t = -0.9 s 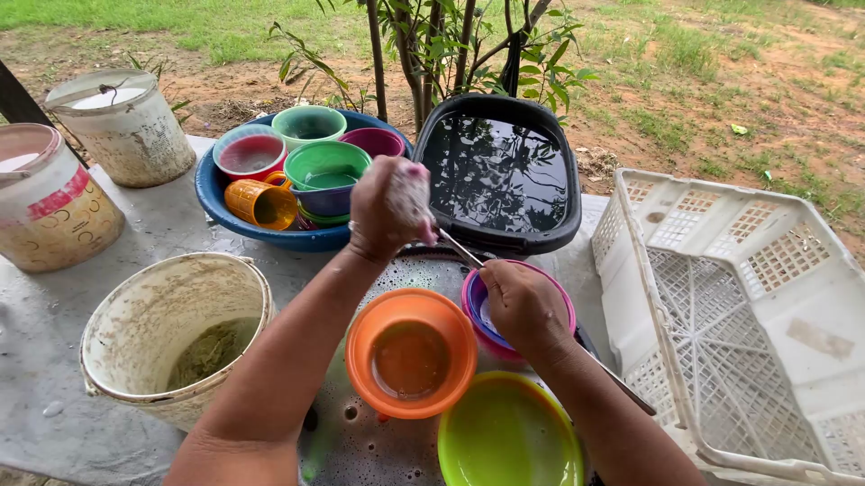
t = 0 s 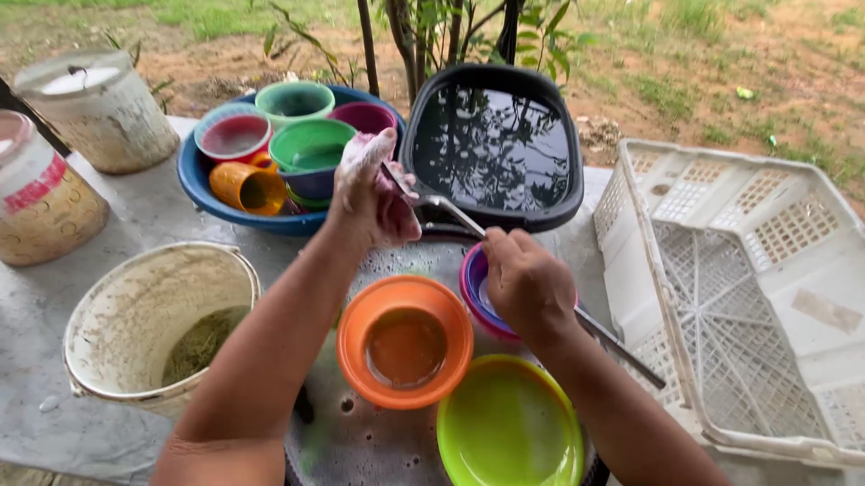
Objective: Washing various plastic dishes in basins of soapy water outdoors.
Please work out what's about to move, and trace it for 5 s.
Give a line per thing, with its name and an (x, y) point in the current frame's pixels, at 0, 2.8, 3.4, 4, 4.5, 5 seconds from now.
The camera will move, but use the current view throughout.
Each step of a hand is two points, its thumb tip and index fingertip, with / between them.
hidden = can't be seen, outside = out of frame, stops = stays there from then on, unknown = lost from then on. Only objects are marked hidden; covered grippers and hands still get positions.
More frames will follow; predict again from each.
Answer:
pink soapy dishcloth: (388, 196) (385, 170) (356, 167) (394, 186) (397, 185) (398, 175)
long-handled metal skimmer: (482, 234) (473, 255) (528, 195) (540, 191) (551, 169) (551, 169)
translucent blue plastic bowl: (482, 290) (482, 290) (482, 290) (482, 290) (508, 274) (453, 290)
left hand: (386, 131)/(371, 138) (371, 153)/(385, 141) (363, 135)/(351, 131) (401, 179)/(389, 158) (406, 167)/(391, 150) (403, 164)/(389, 133)
right hand: (484, 246)/(488, 239) (469, 260)/(477, 254) (541, 219)/(535, 207) (505, 174)/(513, 171) (474, 322)/(488, 328) (459, 293)/(460, 306)

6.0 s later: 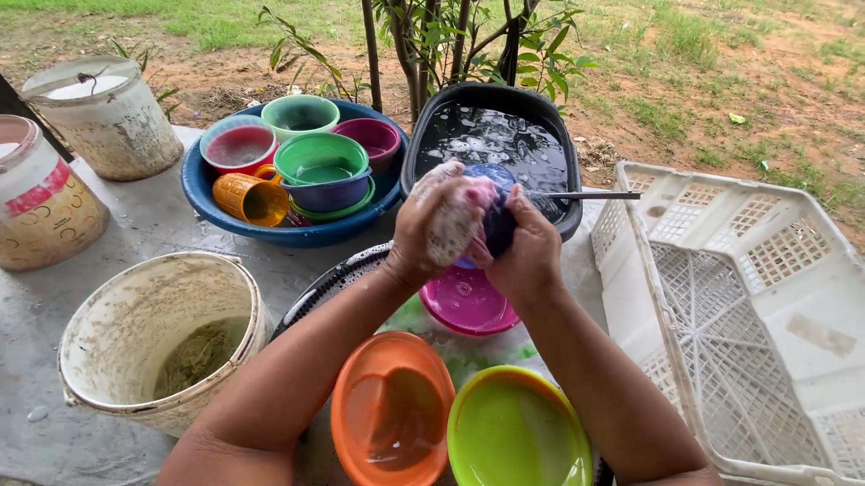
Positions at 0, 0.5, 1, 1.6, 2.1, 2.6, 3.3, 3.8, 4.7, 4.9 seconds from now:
pink soapy dishcloth: (464, 212) (485, 225) (406, 174) (423, 166) (465, 207) (470, 221) (477, 242) (477, 226) (475, 231) (454, 218)
translucent blue plastic bowl: (492, 205) (497, 194) (455, 205) (457, 221) (470, 222) (472, 228) (461, 199) (451, 209) (496, 189) (487, 200)
left hand: (482, 217)/(471, 180) (498, 231)/(497, 205) (452, 178)/(433, 153) (442, 149)/(421, 148) (464, 203)/(465, 197) (470, 204)/(467, 202) (492, 244)/(501, 230) (501, 230)/(501, 212) (498, 207)/(496, 193) (503, 215)/(492, 196)
right hand: (521, 185)/(493, 205) (532, 181)/(500, 174) (499, 191)/(484, 189) (483, 208)/(486, 173) (493, 197)/(483, 170) (493, 205)/(482, 180) (511, 196)/(501, 170) (496, 204)/(485, 181) (557, 170)/(502, 167) (545, 168)/(490, 167)

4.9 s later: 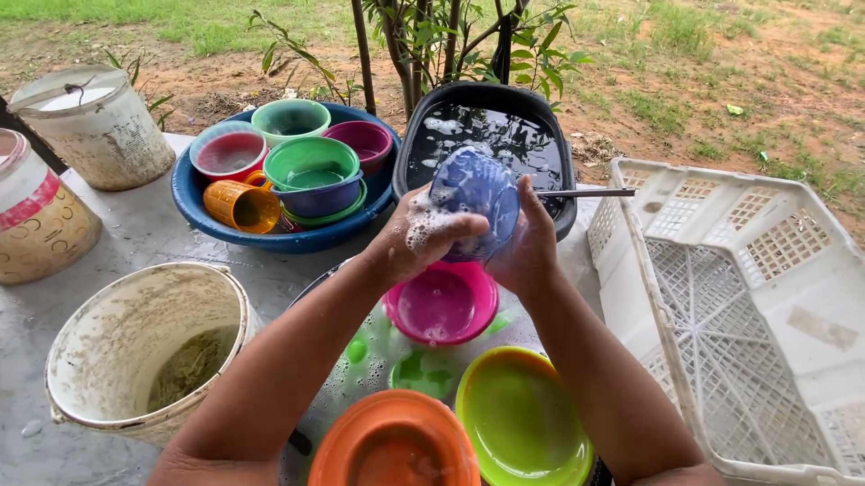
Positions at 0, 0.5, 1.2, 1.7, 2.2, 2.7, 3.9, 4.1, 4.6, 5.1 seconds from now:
pink soapy dishcloth: (439, 223) (500, 192) (469, 183) (453, 188) (473, 208) (422, 167) (451, 188) (452, 186) (477, 229) (424, 158)
translucent blue plastic bowl: (476, 203) (497, 168) (505, 204) (488, 213) (501, 180) (481, 185) (492, 200) (486, 230) (504, 191) (494, 189)
left hand: (489, 219)/(478, 199) (526, 222)/(539, 187) (487, 186)/(490, 192) (479, 191)/(474, 181) (492, 233)/(497, 210) (437, 186)/(432, 152) (460, 187)/(467, 197) (470, 208)/(466, 204) (470, 216)/(483, 214) (441, 165)/(443, 154)
right hand: (531, 170)/(476, 170) (477, 220)/(494, 193) (496, 254)/(508, 199) (489, 269)/(488, 210) (518, 248)/(522, 210) (459, 234)/(483, 196) (512, 238)/(522, 167) (499, 247)/(500, 184) (532, 223)/(547, 165) (528, 213)/(518, 157)

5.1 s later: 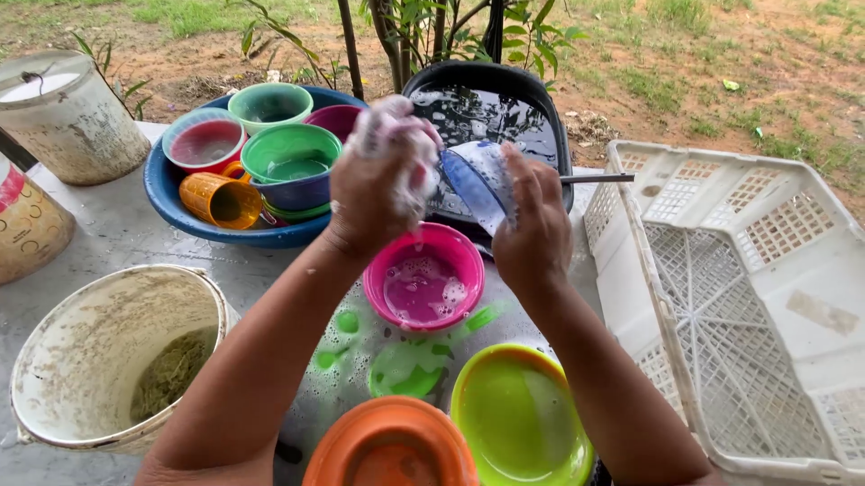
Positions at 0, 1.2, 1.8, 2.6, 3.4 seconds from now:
pink soapy dishcloth: (406, 151) (416, 183) (368, 156) (318, 117) (494, 213)
translucent blue plastic bowl: (478, 185) (413, 269) (479, 187) (525, 109) (525, 109)
bright pink plastic bowl: (423, 277) (423, 277) (423, 277) (418, 255) (507, 189)
left hand: (424, 159)/(426, 147) (441, 180)/(433, 173) (400, 131)/(385, 133) (340, 101)/(320, 108) (517, 221)/(516, 223)
right hand: (517, 207)/(504, 148) (441, 280)/(435, 252) (445, 214)/(512, 163) (439, 263)/(429, 261) (532, 180)/(522, 186)

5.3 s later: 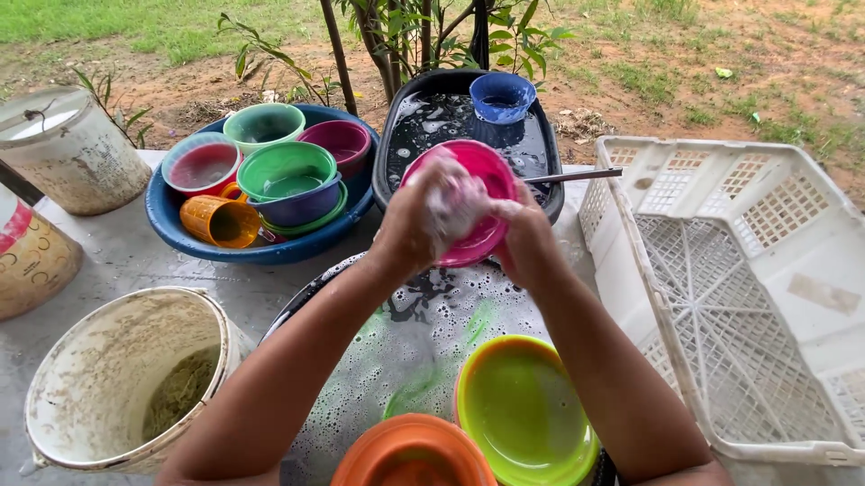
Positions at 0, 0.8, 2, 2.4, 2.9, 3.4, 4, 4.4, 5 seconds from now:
pink soapy dishcloth: (459, 203) (408, 169) (448, 207) (420, 183) (431, 221) (364, 168) (392, 246) (345, 190) (338, 186)
bright pink plastic bowl: (464, 203) (451, 189) (409, 206) (412, 224) (448, 200) (408, 239) (459, 182) (396, 300) (380, 317)
left hand: (456, 184)/(458, 170) (425, 187)/(422, 193) (460, 226)/(470, 199) (442, 193)/(443, 181) (474, 238)/(443, 208) (379, 154)/(374, 165) (420, 228)/(416, 220) (343, 160)/(340, 137) (329, 157)/(330, 136)
right hand: (495, 192)/(492, 171) (492, 173)/(489, 145) (462, 190)/(460, 160) (464, 197)/(458, 169) (497, 192)/(490, 180) (441, 242)/(436, 175) (503, 214)/(492, 147) (424, 284)/(381, 256) (432, 293)/(413, 289)

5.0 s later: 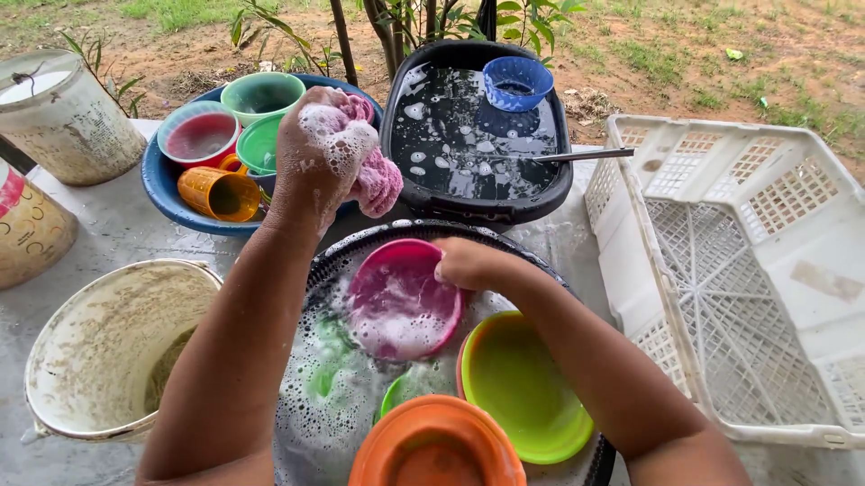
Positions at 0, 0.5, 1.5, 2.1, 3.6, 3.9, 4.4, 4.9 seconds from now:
pink soapy dishcloth: (368, 165) (336, 140) (347, 140) (349, 141) (491, 198) (423, 189) (467, 215) (457, 203)
bright pink plastic bowl: (404, 298) (466, 148) (459, 90) stops
orange plastic bowl: (437, 452) (437, 452) (405, 311) (419, 258) (516, 167) (502, 176) (475, 182) (478, 174)
left hand: (361, 134)/(363, 113) (324, 105)/(315, 84) (326, 107)/(314, 86) (323, 107)/(312, 86) (514, 199)/(508, 199) (418, 159)/(429, 136) (491, 225)/(491, 199) (455, 205)/(471, 194)
right hand: (452, 278)/(431, 273) (510, 164)/(516, 102) (446, 273)/(443, 265) (420, 311)/(412, 300) (517, 169)/(498, 181) (563, 153)/(537, 152) (529, 154)/(474, 176) (517, 157)/(510, 146)

